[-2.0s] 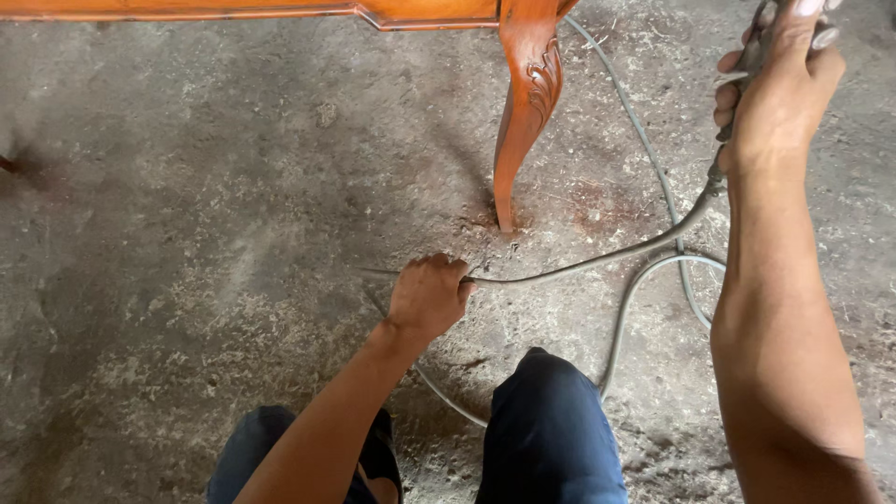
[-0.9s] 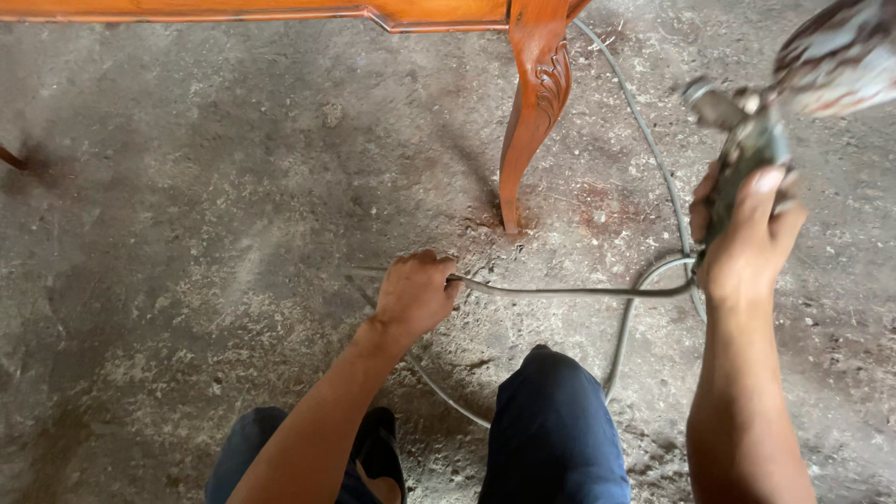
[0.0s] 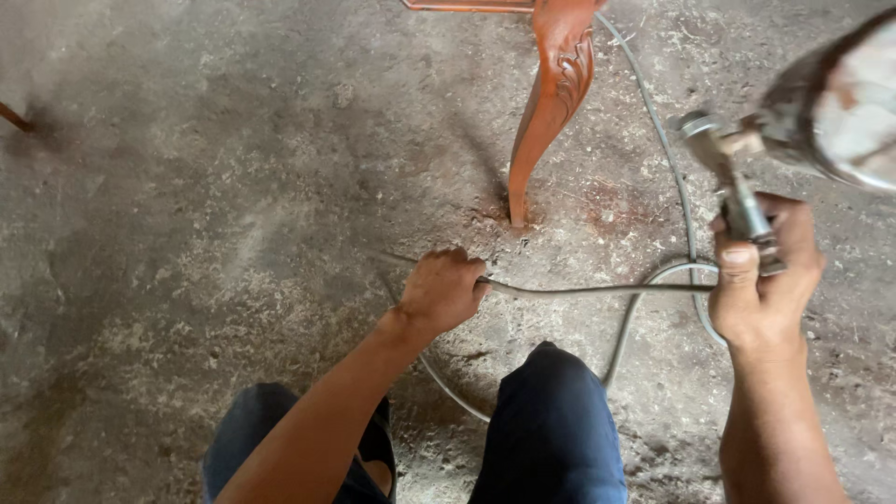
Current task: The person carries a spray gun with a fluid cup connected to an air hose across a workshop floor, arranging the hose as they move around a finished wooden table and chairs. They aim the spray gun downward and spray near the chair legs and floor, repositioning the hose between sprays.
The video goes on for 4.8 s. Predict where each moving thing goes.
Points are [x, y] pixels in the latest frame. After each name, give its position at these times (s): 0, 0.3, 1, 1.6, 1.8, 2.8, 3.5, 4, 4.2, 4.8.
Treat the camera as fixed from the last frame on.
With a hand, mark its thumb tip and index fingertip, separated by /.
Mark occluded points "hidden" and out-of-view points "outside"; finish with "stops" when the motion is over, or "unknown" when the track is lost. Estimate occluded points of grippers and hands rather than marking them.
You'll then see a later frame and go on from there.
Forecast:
spray gun with fluid cup: [756, 151] [725, 207] [561, 262] [662, 152] [526, 143] [441, 122] [432, 156] [547, 145] [497, 112] [455, 211]
grey air hose: [574, 291] [574, 294] [575, 367] [460, 270] [419, 261] [398, 272] [390, 295] [405, 308] [403, 294] [361, 314]
left hand: [489, 291]/[473, 285] [502, 294]/[489, 285] [498, 323]/[495, 319] [363, 255]/[354, 247] [344, 242]/[339, 240] [338, 245]/[338, 240] [340, 258]/[337, 253] [360, 272]/[357, 267] [365, 268]/[362, 260] [346, 274]/[346, 271]
right hand: [736, 252]/[738, 228] [694, 288]/[715, 251] [572, 308]/[584, 294] [623, 218]/[618, 198] [454, 229]/[487, 213] [417, 191]/[446, 182] [397, 229]/[445, 215] [510, 198]/[530, 201] [472, 156]/[495, 172] [430, 220]/[477, 233]

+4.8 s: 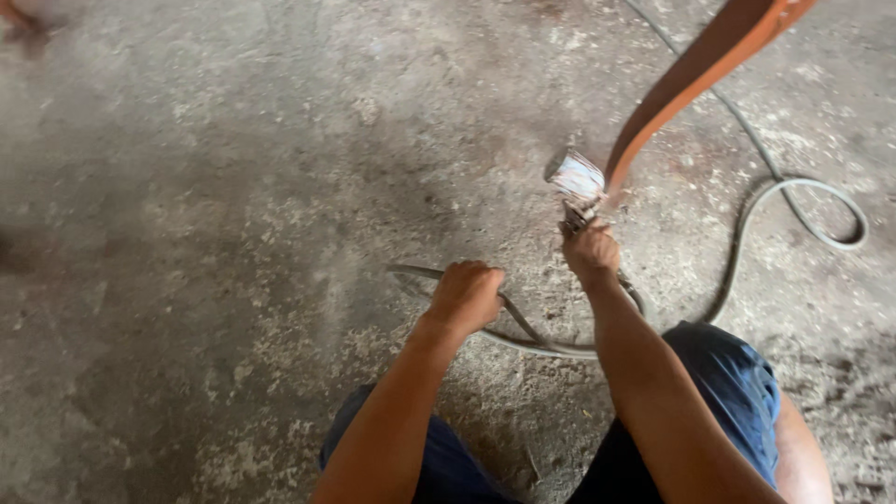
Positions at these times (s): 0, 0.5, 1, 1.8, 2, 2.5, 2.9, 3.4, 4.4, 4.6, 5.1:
spray gun with fluid cup: [578, 193] [355, 160] outside outside outside outside outside outside outside outside outside
grey air hose: [529, 332] [451, 288] [237, 294] [280, 297] [285, 294] [303, 301] [314, 294] [288, 307] [294, 277] [295, 225] [276, 211]
left hand: [491, 295]/[491, 292] [279, 316]/[276, 312] outside outside outside outside outside outside [1, 269]/outside outside outside
right hand: [556, 210]/[605, 210] [378, 220]/[390, 202] outside/[32, 223] outside outside outside outside outside outside outside outside/[3, 115]

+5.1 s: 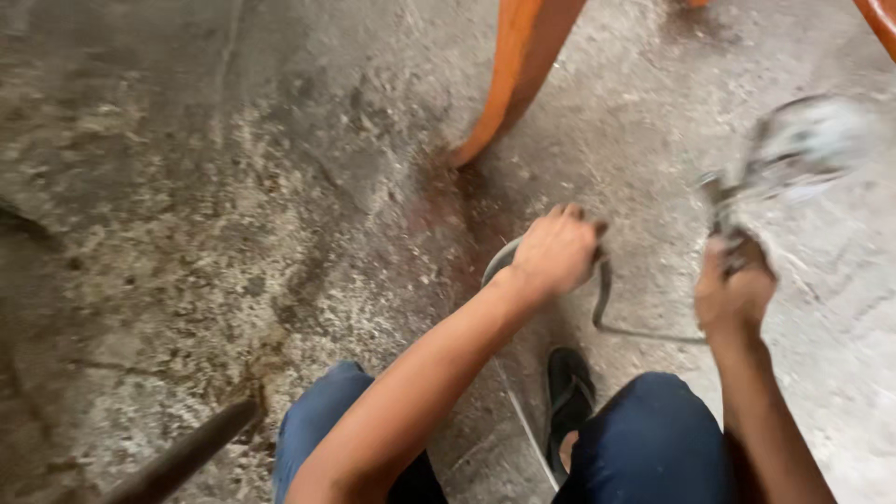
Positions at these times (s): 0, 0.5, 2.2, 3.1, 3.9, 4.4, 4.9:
spray gun with fluid cup: [756, 175] [778, 294] hidden [164, 15] [363, 136] [348, 164] [351, 171]
grey air hose: [602, 322] [537, 369] [436, 393] stops
left hand: [598, 254]/[598, 233] [469, 330]/[476, 312] outside outside outside/[285, 6] outside outside
right hand: [715, 236]/[718, 242] [683, 365]/[704, 320] unknown

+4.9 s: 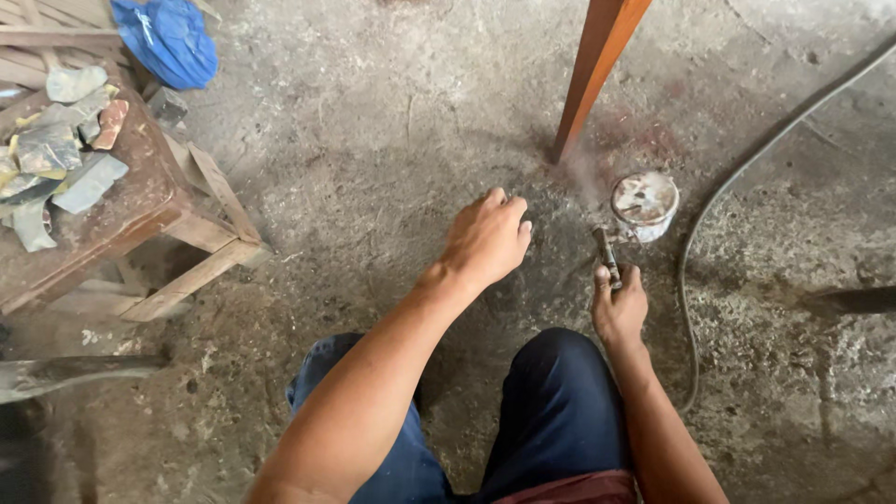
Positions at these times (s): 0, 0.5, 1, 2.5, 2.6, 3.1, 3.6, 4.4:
spray gun with fluid cup: [633, 221] [594, 219] [733, 186] [831, 118] [822, 100] [715, 46] [780, 36] outside
left hand: [529, 222]/[517, 215] [525, 230]/[516, 219] [533, 221]/[524, 212] [543, 203]/[534, 191] [542, 202]/[533, 191] [537, 195]/[527, 189] [539, 192]/[531, 184] [552, 194]/[544, 189]
right hand: [596, 260]/[612, 263] [562, 251]/[578, 254] [680, 255]/[684, 260] [749, 224]/[739, 191] [726, 212]/[715, 182] [628, 182]/[628, 146] [673, 173]/[685, 133] outside

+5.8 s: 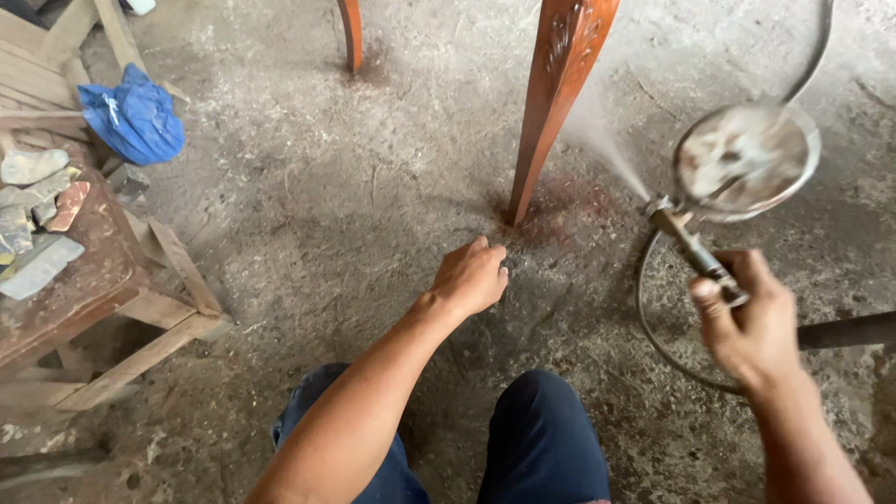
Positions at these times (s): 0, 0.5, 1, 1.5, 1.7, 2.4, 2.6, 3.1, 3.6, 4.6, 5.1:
spray gun with fluid cup: [707, 196] [590, 273] [659, 243] [621, 192] [524, 92] [583, 133] [551, 96] outside outside outside outside
grey air hose: [641, 287] [641, 287] [641, 287] [641, 287] [641, 287] [641, 287] [641, 287] [641, 287] [641, 287] [771, 263] [698, 188]
left hand: [505, 271]/[496, 261] [501, 271]/[493, 264] [495, 264]/[491, 257] [465, 248]/[465, 255] [453, 260]/[452, 261] [462, 262]/[460, 269] [475, 254]/[474, 255] [463, 327]/[460, 305] [460, 356]/[461, 327] outside/[883, 177] [861, 336]/[849, 294]
right hand: [698, 286]/[713, 280] [600, 333]/[618, 316] [608, 311]/[631, 281] [585, 248]/[584, 242] [486, 169]/[496, 166] [520, 219]/[553, 191] [485, 190]/[527, 160] outside [722, 12]/[719, 63] outside outside

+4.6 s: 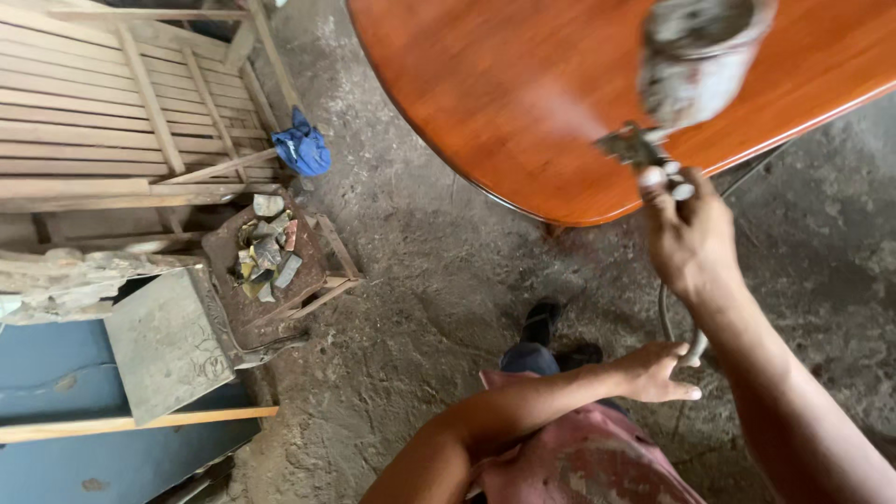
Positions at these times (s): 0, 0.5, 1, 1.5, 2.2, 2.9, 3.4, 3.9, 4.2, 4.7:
spray gun with fluid cup: [672, 105] [658, 258] outside outside outside outside outside outside outside outside
grey air hose: [679, 350] [701, 266] [772, 355] [733, 318] [720, 299] outside outside outside outside outside
left hand: [704, 400]/[708, 352] [663, 418]/[683, 393] [716, 374]/[730, 350] [685, 320]/[684, 309] [663, 283]/[674, 280] outside outside outside outside outside
right hand: [641, 176]/[656, 193] [655, 332]/[668, 329] outside outside outside outside outside outside outside outside

